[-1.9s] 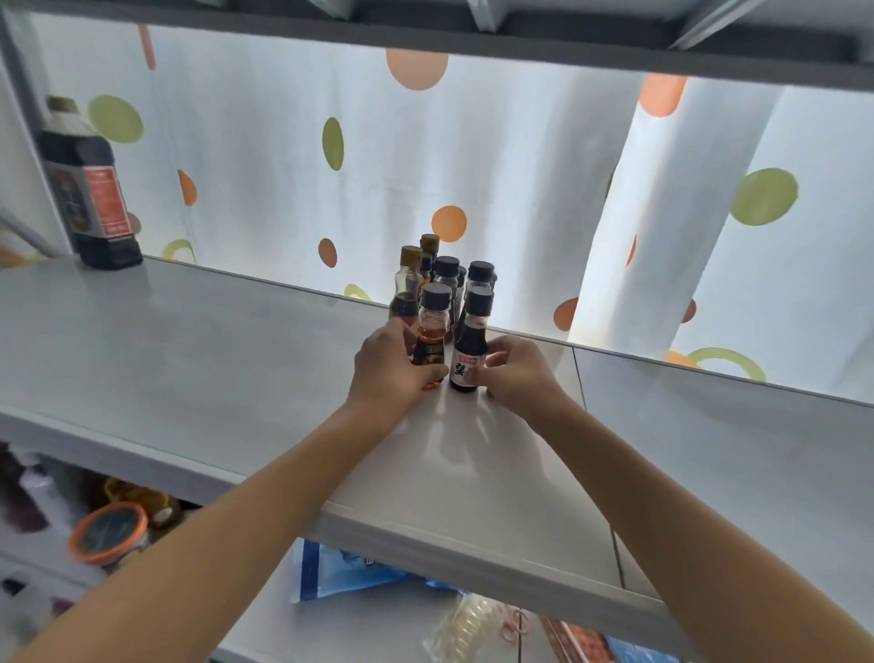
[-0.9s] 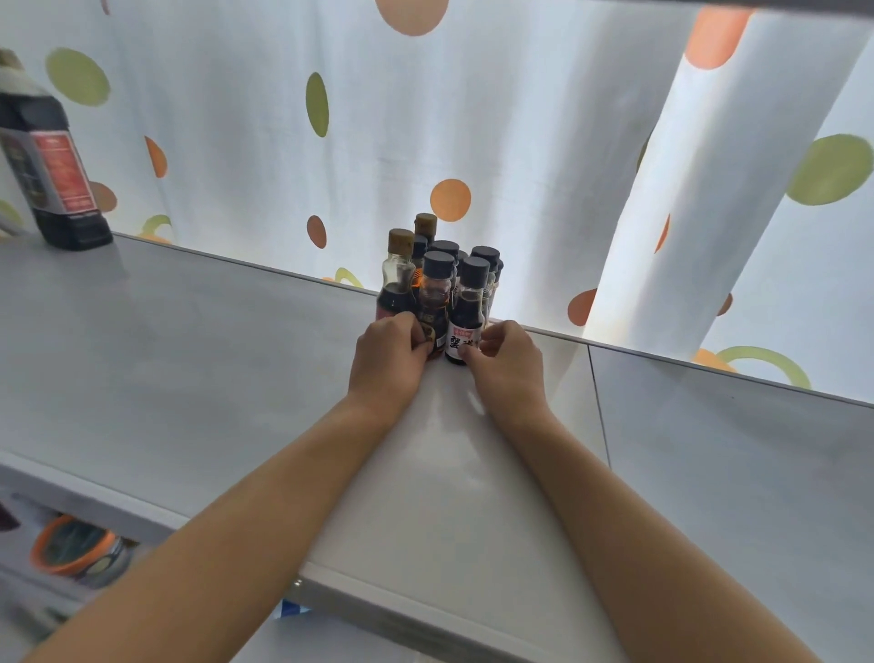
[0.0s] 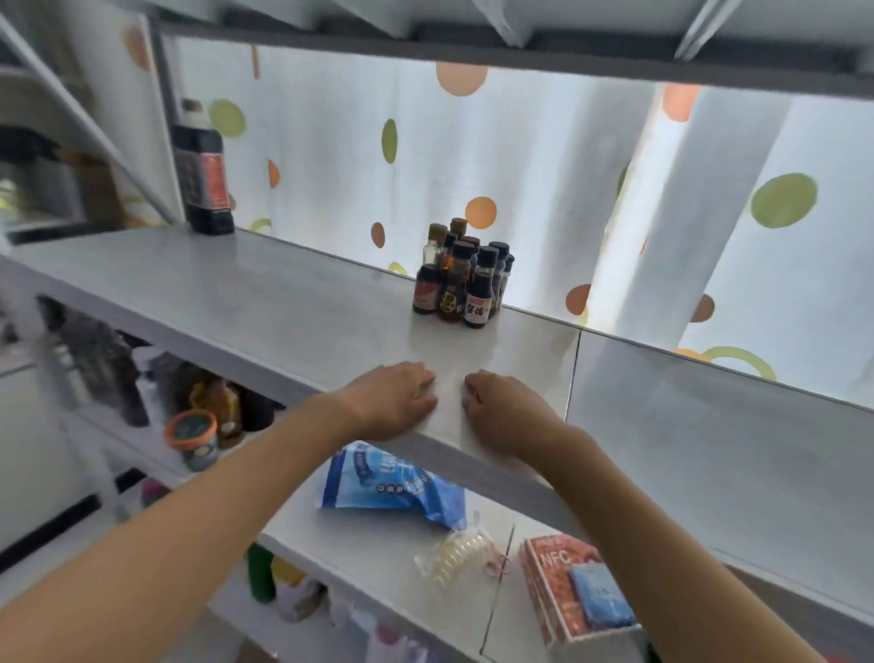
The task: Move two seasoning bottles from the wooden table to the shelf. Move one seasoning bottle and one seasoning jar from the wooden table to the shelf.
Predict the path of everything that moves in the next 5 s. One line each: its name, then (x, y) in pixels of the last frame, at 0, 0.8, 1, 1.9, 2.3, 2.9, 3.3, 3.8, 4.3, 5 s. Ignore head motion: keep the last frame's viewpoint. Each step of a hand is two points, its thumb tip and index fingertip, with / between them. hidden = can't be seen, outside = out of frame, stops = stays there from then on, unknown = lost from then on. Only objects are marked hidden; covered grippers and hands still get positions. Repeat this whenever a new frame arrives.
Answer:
left hand: (437, 393)/(429, 387) outside unknown
right hand: (469, 390)/(471, 399) outside unknown

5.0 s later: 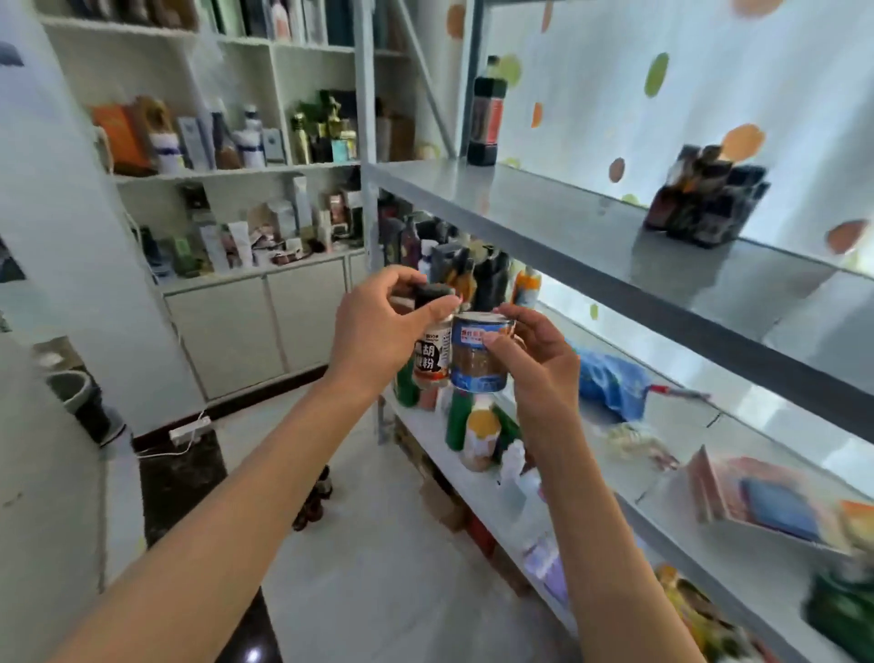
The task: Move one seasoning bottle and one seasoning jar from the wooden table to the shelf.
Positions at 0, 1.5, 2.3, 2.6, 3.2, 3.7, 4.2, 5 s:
black-capped pepper shaker: (433, 336) (642, 208) (651, 205) stops
blue-labeled seasoning jar: (479, 351) (671, 224) (680, 222) stops
left hand: (458, 297)/(430, 284) (643, 223)/(644, 197) (651, 223)/(632, 214) (654, 223)/(634, 216) (653, 226)/(636, 218) (644, 227)/(629, 219) (602, 243)/(597, 255) (388, 376)/(396, 327)
right hand: (485, 335)/(496, 312) (669, 220)/(687, 208) (674, 228)/(698, 204) (683, 232)/(694, 233) (670, 241)/(666, 239) (674, 243)/(667, 241) (634, 254)/(650, 252) (424, 389)/(432, 341)

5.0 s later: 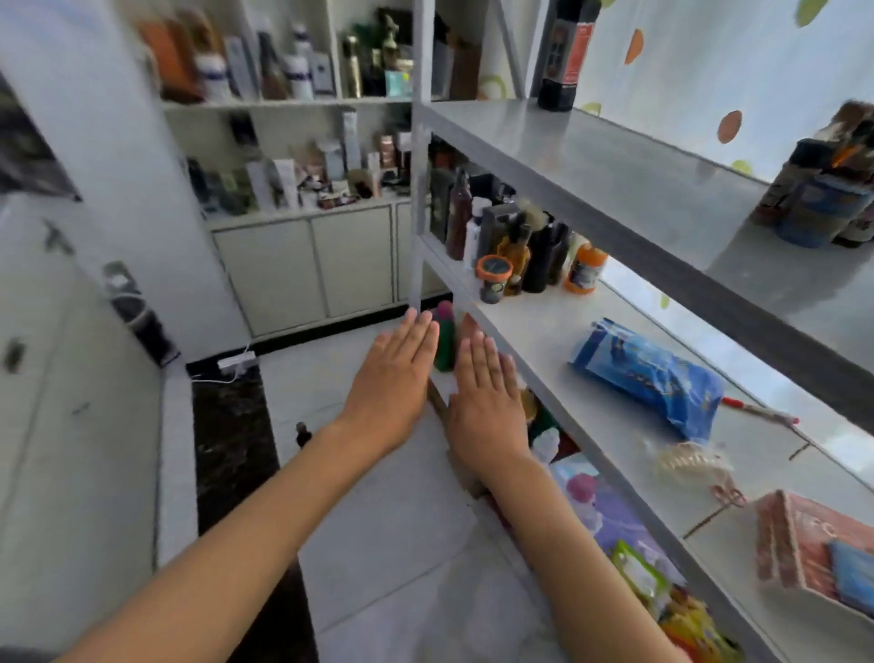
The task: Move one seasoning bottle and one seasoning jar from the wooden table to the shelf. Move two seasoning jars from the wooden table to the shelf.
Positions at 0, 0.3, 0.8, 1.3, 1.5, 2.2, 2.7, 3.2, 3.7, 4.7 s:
green-labeled jar with black lid: hidden outside outside outside outside outside outside outside outside (434, 485)
reddish spice jar with black lid: hidden outside outside outside outside outside outside outside outside (540, 530)
left hand: (415, 367)/(432, 312) (197, 467)/(189, 394) outside outside outside outside outside outside outside (444, 432)/(449, 413)
right hand: (455, 387)/(472, 333) (237, 471)/(237, 403) outside outside outside outside outside outside outside (552, 486)/(600, 469)

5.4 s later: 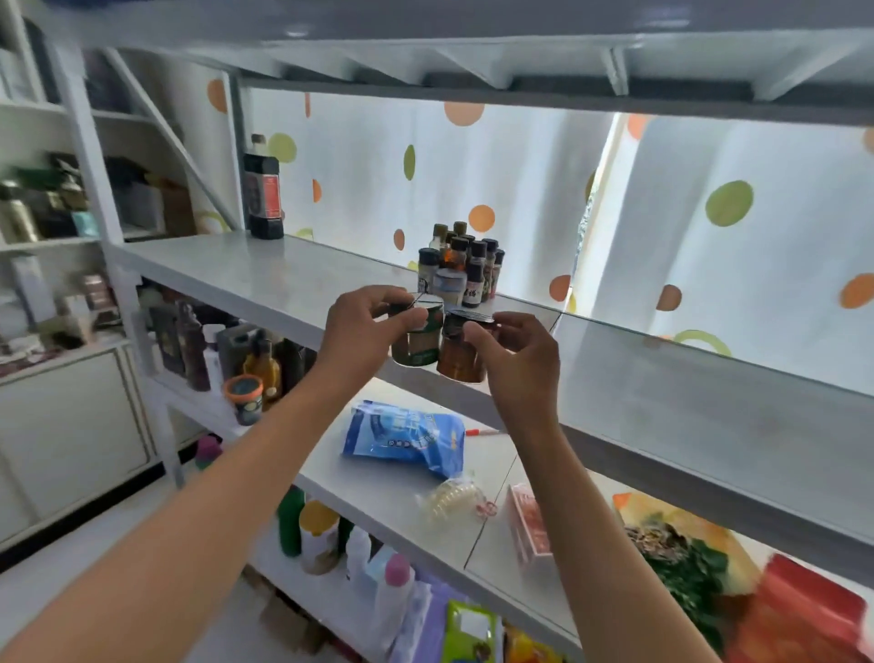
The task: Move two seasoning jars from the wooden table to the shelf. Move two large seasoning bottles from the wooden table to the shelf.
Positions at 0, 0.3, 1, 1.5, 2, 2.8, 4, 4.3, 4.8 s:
green-labeled jar with black lid: (417, 332) (396, 298) (405, 293) stops
reddish spice jar with black lid: (463, 347) (431, 309) (435, 306) stops
left hand: (424, 312)/(415, 298) (401, 284)/(395, 277) (402, 282)/(405, 271) (414, 297)/(407, 265) (386, 325)/(378, 306) outside unknown
right hand: (469, 321)/(490, 316) (429, 292)/(446, 292) (436, 296)/(451, 279) (437, 314)/(439, 309) (419, 337)/(423, 345) outside unknown

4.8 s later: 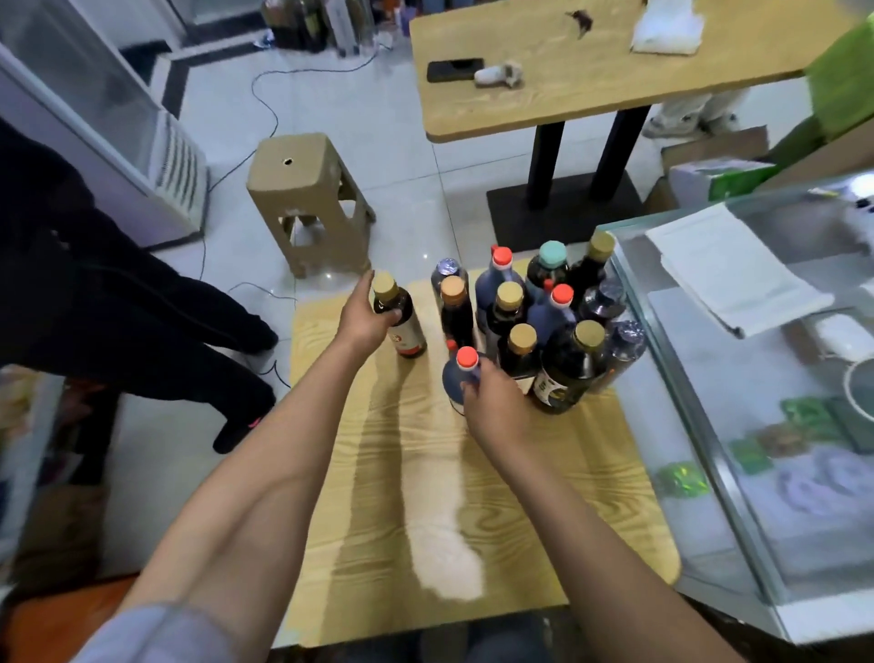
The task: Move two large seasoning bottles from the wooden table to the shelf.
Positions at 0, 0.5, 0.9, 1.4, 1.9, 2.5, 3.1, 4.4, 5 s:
gold-capped soy sauce bottle with red and white label: (400, 319) (379, 362) (397, 498) outside hidden hidden hidden hidden hidden
red-capped vinegar jug: (462, 381) (448, 403) (446, 548) outside hidden hidden hidden hidden hidden
left hand: (399, 314)/(376, 274) (390, 355)/(376, 345) (422, 470)/(383, 463) outside unknown
right hand: (465, 377)/(471, 366) (437, 382)/(453, 407) (455, 505)/(484, 563) outside unknown

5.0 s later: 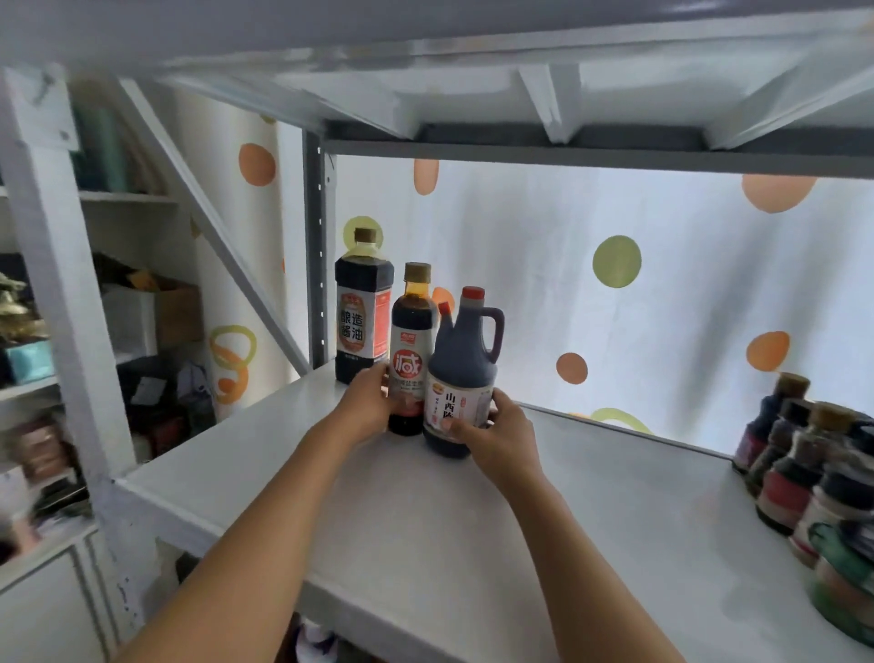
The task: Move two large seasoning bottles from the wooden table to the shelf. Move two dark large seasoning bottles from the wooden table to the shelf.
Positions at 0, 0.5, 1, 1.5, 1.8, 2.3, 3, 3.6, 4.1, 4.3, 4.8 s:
gold-capped soy sauce bottle with red and white label: (411, 354) (413, 329) (405, 322) (403, 323) (402, 327) (402, 327) hidden hidden hidden hidden hidden
red-capped vinegar jug: (460, 379) (457, 346) (450, 340) (445, 337) (447, 342) (447, 342) hidden hidden hidden hidden hidden
left hand: (418, 396)/(403, 370) (410, 362)/(403, 348) (419, 364)/(386, 337) (410, 368)/(392, 364) (404, 418)/(397, 423) (342, 594)/(336, 528) unknown
right hand: (442, 423)/(469, 395) (445, 387)/(463, 366) (439, 381)/(456, 360) (429, 374)/(458, 354) (444, 406)/(487, 383) (408, 558)/(428, 514) unknown

